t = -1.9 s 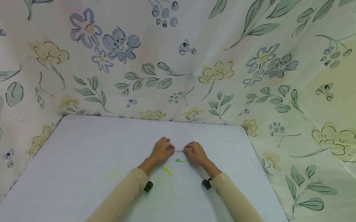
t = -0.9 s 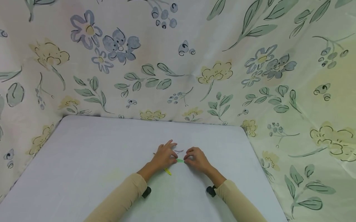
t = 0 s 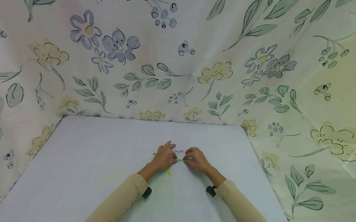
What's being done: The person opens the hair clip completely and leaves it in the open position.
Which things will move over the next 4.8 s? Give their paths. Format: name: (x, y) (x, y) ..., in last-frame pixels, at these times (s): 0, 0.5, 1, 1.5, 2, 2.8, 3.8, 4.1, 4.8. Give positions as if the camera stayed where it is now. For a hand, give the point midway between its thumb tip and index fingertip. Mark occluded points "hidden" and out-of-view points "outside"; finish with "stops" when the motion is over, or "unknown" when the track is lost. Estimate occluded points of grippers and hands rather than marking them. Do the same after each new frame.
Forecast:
green hair clip: (180, 160) (180, 159) (180, 153) (179, 146) (179, 142) (178, 141) (179, 142) (179, 142) (178, 151)
left hand: (176, 162) (176, 160) (176, 153) (174, 145) (174, 143) (174, 142) (174, 143) (175, 143) (174, 153)
right hand: (184, 162) (184, 161) (182, 155) (181, 146) (182, 142) (182, 143) (182, 143) (182, 143) (182, 150)

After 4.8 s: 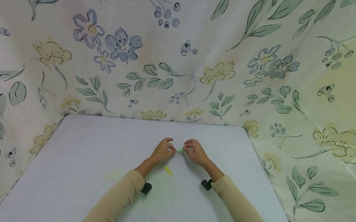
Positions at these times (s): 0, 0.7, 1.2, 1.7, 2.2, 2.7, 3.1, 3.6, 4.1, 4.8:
green hair clip: (179, 151) (179, 157) stops
yellow hair clip: (169, 171) (169, 171) (169, 171) (169, 171) (169, 171) (169, 170) (170, 169) (169, 169) (169, 168) (170, 163)
left hand: (175, 153) (174, 158) (174, 158) (173, 161) (168, 168) (166, 169) (167, 169) (165, 169) (165, 169) (166, 163)
right hand: (183, 150) (183, 156) (182, 157) (180, 157) (177, 164) (173, 169) (172, 170) (172, 170) (171, 170) (174, 164)

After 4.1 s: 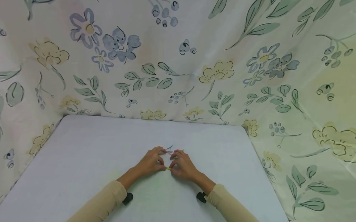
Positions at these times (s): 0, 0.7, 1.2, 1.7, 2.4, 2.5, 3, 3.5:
yellow hair clip: (168, 168) (170, 163) (171, 156) (172, 152) (172, 152) (173, 152) (172, 154) (171, 160)
left hand: (164, 169) (165, 163) (167, 153) (168, 152) (169, 152) (169, 152) (167, 155) (166, 160)
right hand: (170, 170) (173, 164) (175, 157) (175, 154) (176, 153) (176, 153) (176, 155) (175, 160)

